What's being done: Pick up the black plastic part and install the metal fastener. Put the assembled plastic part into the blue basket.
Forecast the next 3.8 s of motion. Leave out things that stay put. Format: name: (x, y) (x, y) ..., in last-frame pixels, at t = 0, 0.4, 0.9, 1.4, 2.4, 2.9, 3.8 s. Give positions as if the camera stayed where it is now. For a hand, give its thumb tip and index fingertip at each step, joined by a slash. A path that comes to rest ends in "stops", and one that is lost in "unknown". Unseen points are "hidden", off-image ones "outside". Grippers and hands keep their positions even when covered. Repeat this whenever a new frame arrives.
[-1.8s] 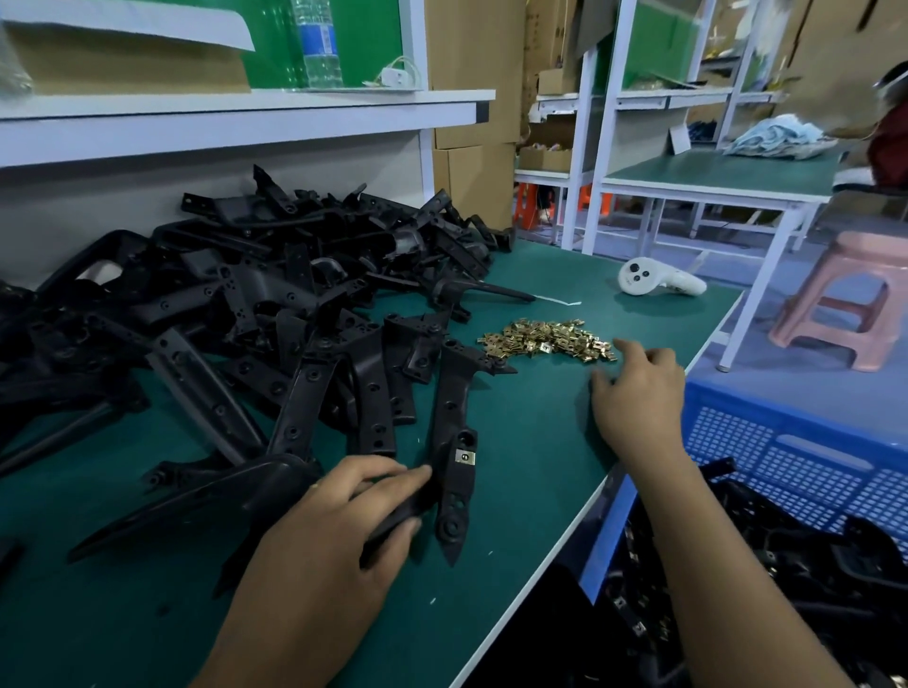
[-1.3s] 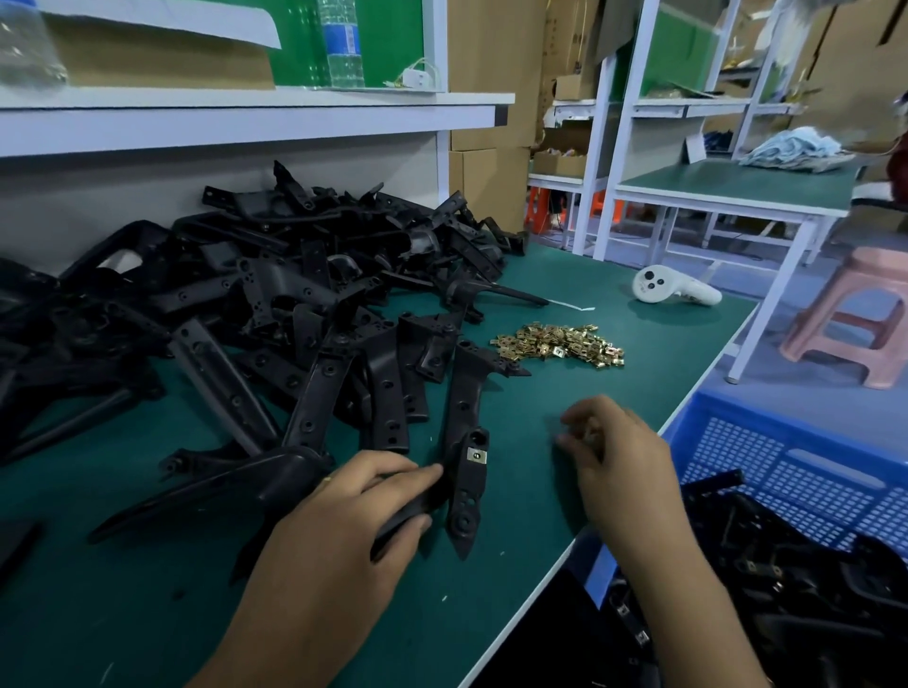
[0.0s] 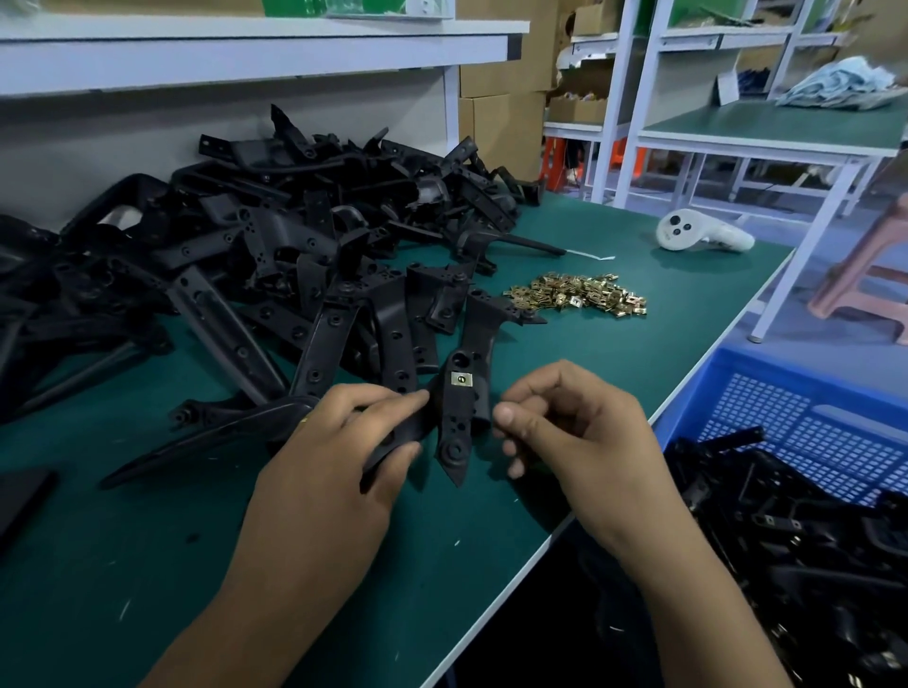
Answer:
black plastic bracket: (440, 411) (430, 407) (428, 404) (446, 419) outside hidden hidden
black plastic bracket: (481, 329) (481, 329) (481, 329) (481, 329) (481, 329) (493, 342) (463, 396)
brass clip fastener: (461, 379) (451, 370) (444, 365) (464, 375) hidden hidden hidden
brass clip fastener: hidden (469, 411) (464, 416) (467, 434) hidden hidden hidden
left hand: (415, 447)/(428, 391) (405, 445)/(414, 384) (398, 439)/(405, 379) (407, 447)/(431, 399) (375, 414)/(380, 366) (448, 469)/(459, 412) (449, 499)/(493, 415)
right hand: (503, 412)/(512, 418) (485, 408)/(464, 420) (475, 401)/(453, 433) (470, 417)/(460, 451) (750, 406)/(734, 383) (465, 408)/(475, 358) (629, 317)/(638, 311)

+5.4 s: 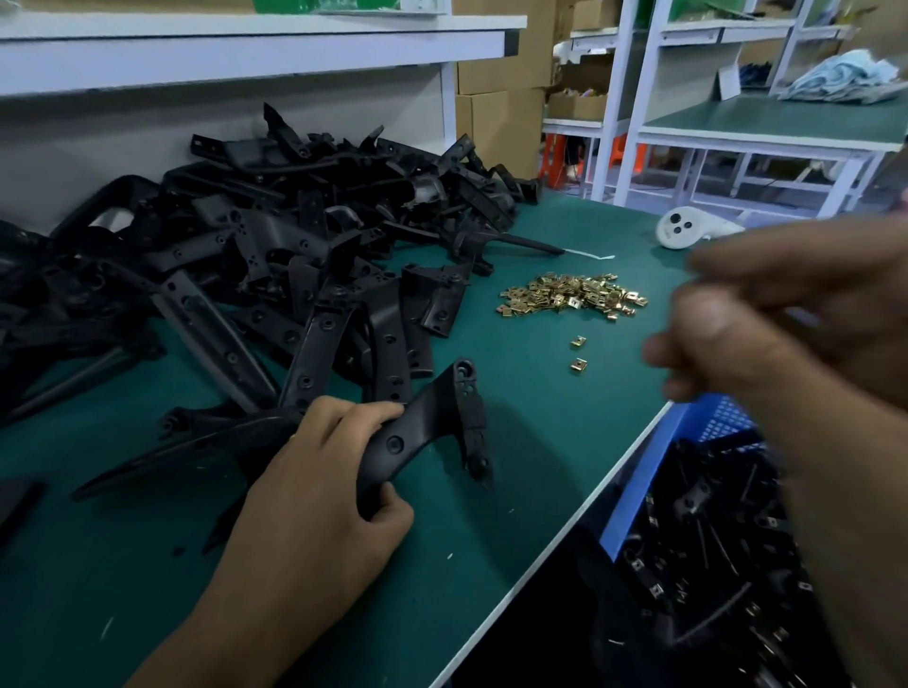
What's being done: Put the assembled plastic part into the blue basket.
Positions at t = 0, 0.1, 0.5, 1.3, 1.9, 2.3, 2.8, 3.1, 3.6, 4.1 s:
black plastic bracket: (426, 423) (429, 424) (435, 428) (446, 428) (451, 427) (450, 425) (439, 426) (440, 430) (420, 417) (419, 419)
brass clip fastener: hidden hidden (533, 391) (512, 398) (504, 401) (494, 401) (486, 399) (491, 402) (471, 391) (468, 395)
brass clip fastener: (579, 366) (579, 366) (579, 366) (579, 366) (579, 366) (579, 366) (552, 376) (535, 383) (506, 394) (499, 430)
left hand: (404, 490)/(412, 410) (405, 491)/(416, 409) (403, 496)/(420, 407) (399, 503)/(425, 416) (397, 501)/(429, 418) (396, 499)/(425, 418) (404, 486)/(423, 410) (404, 490)/(425, 412) (378, 471)/(395, 409) (391, 475)/(397, 415)

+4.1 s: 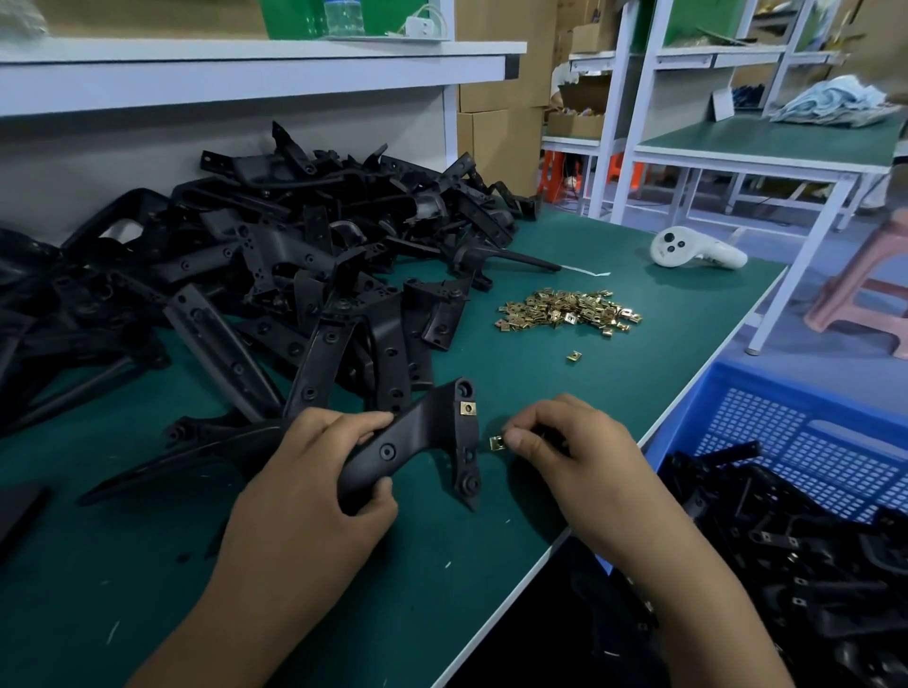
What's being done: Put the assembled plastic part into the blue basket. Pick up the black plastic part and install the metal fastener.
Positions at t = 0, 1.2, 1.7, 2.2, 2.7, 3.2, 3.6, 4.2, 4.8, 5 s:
black plastic bracket: (420, 431) (425, 423) (683, 302) hidden hidden hidden hidden hidden hidden hidden
black plastic bracket: hidden hidden hidden hidden hidden hidden (346, 364) (469, 484) (469, 494) (461, 493)
brass clip fastener: (497, 443) (463, 452) hidden hidden hidden hidden hidden hidden hidden hidden
brass clip fastener: (575, 356) (575, 356) (575, 356) (575, 356) (575, 356) (575, 356) (575, 356) (529, 394) (476, 437) (481, 431)
left hand: (392, 485)/(399, 427) (392, 482)/(398, 399) (325, 412)/(349, 374) (363, 457)/(366, 426) (364, 440)/(374, 390) (358, 440)/(385, 392) (369, 427)/(351, 367) (412, 502)/(445, 449) (494, 551)/(427, 506) (501, 569)/(437, 495)
right hand: (508, 429)/(511, 449) (473, 439)/(484, 468) (677, 355)/(661, 351) (486, 411)/(479, 395) (388, 445)/(393, 391) (377, 432)/(389, 421) (384, 473)/(391, 501) (590, 399)/(549, 373) (481, 421)/(479, 416) (481, 421)/(483, 419)

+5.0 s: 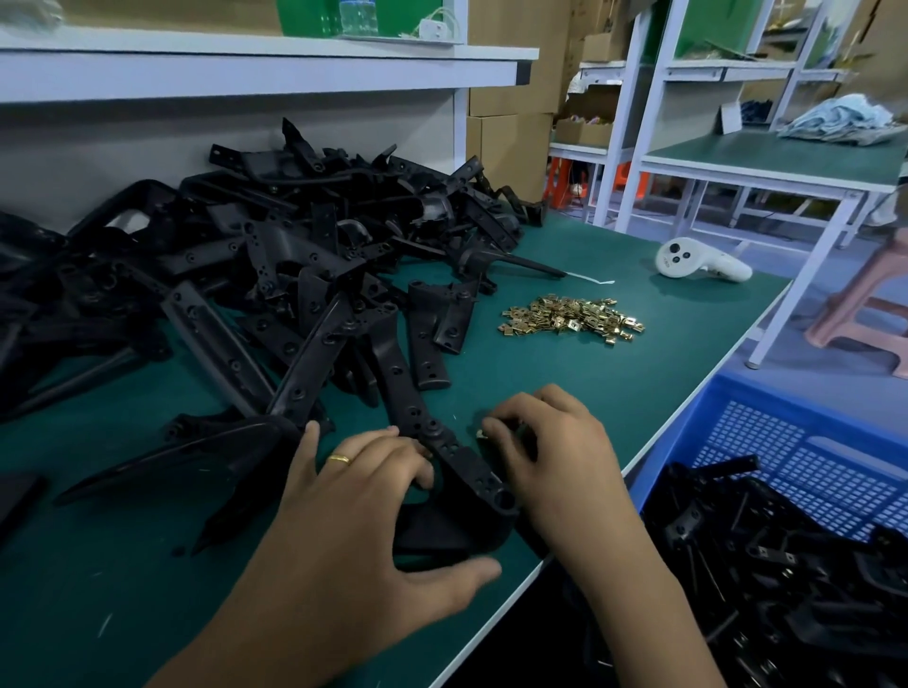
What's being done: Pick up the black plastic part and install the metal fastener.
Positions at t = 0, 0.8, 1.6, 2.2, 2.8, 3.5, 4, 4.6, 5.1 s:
black plastic bracket: (461, 496) (444, 477) (441, 468) (460, 499) (446, 478) (432, 472) (436, 472) (436, 468) (453, 457)
brass clip fastener: (482, 434) (471, 415) (456, 424) (477, 456) (448, 435) (436, 432) (438, 433) (434, 428) (451, 423)
brass clip fastener: hidden hidden hidden hidden hidden hidden hidden (518, 443) (488, 419)
left hand: (499, 574)/(436, 498) (491, 529)/(448, 471) (471, 535)/(425, 465) (488, 575)/(459, 479) (501, 548)/(457, 468) (481, 534)/(446, 453) (484, 531)/(445, 459) (485, 534)/(437, 460) (484, 520)/(435, 441)
right hand: (482, 424)/(485, 422) (481, 421)/(482, 416) (470, 434)/(466, 419) (490, 455)/(483, 447) (583, 358)/(586, 347) (602, 350)/(613, 347) (513, 432)/(517, 429) (506, 454)/(519, 436) (483, 437)/(478, 409)

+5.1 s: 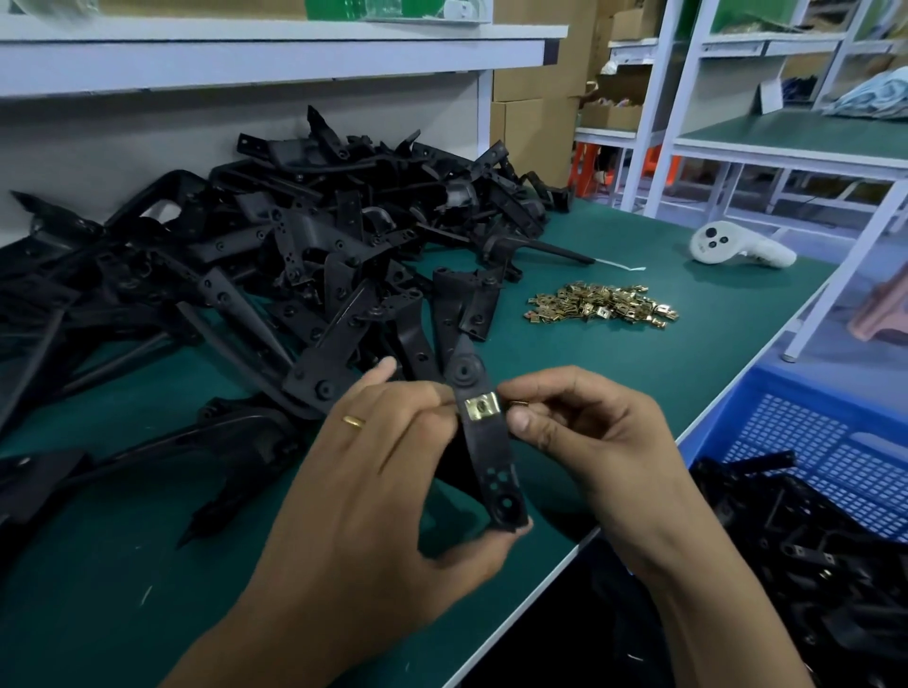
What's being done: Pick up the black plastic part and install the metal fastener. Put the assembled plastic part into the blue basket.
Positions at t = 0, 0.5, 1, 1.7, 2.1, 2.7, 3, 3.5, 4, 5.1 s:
black plastic bracket: (482, 443) (443, 416) (450, 424) (453, 434) (461, 442) outside hidden hidden hidden hidden
black plastic bracket: (410, 335) (410, 335) (410, 335) (410, 335) (410, 335) (410, 335) (410, 335) (417, 353) (421, 381) (471, 465)
brass clip fastener: (481, 407) (439, 385) (446, 393) (452, 401) (460, 412) (793, 317) hidden hidden hidden hidden
brass clip fastener: (518, 404) (482, 417) (483, 442) (482, 456) (473, 470) (769, 357) hidden hidden hidden hidden
left hand: (514, 507)/(464, 426) (482, 487)/(427, 415) (484, 495)/(437, 422) (486, 506)/(439, 440) (486, 510)/(430, 437) (406, 418)/(380, 359) (405, 425)/(399, 395) (413, 440)/(419, 428) (439, 452)/(413, 378) (516, 540)/(450, 466)
right hand: (513, 423)/(508, 394) (504, 416)/(487, 429) (492, 422)/(496, 459) (485, 437)/(495, 466) (477, 447)/(497, 481) (719, 350)/(699, 345) (497, 408)/(500, 402) (421, 452)/(415, 420) (554, 410)/(535, 403) (557, 401)/(541, 387)

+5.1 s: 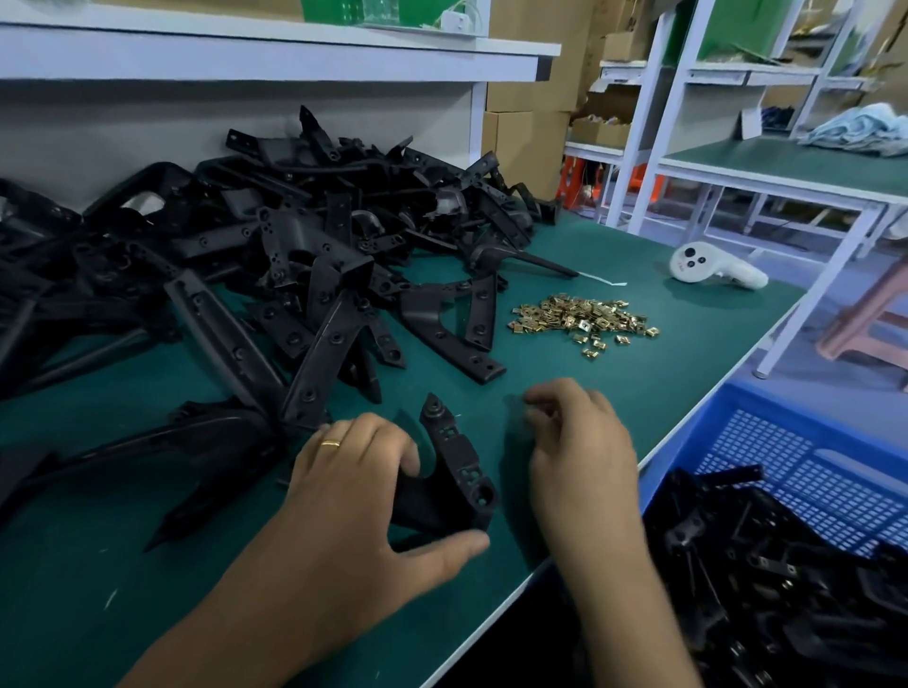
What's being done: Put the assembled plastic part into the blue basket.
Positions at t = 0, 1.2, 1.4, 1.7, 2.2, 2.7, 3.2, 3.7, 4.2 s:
black plastic bracket: (448, 475) (412, 435) (439, 463) (456, 466) (442, 468) (442, 462) stops
brass clip fastener: hidden hidden hidden hidden (468, 413) (461, 418) (455, 421) (454, 426) (461, 425)
left hand: (490, 550)/(428, 474) (448, 493)/(422, 451) (480, 547)/(442, 480) (491, 550)/(466, 464) (481, 549)/(442, 482) (477, 544)/(448, 474) (473, 546)/(440, 475) (470, 538)/(437, 470) (470, 532)/(444, 466)
right hand: (536, 412)/(521, 398) (452, 480)/(436, 449) (464, 461)/(445, 439) (491, 415)/(484, 409) (490, 409)/(476, 422) (476, 426)/(468, 413) (470, 427)/(465, 416) (469, 432)/(462, 421) (481, 423)/(473, 408)

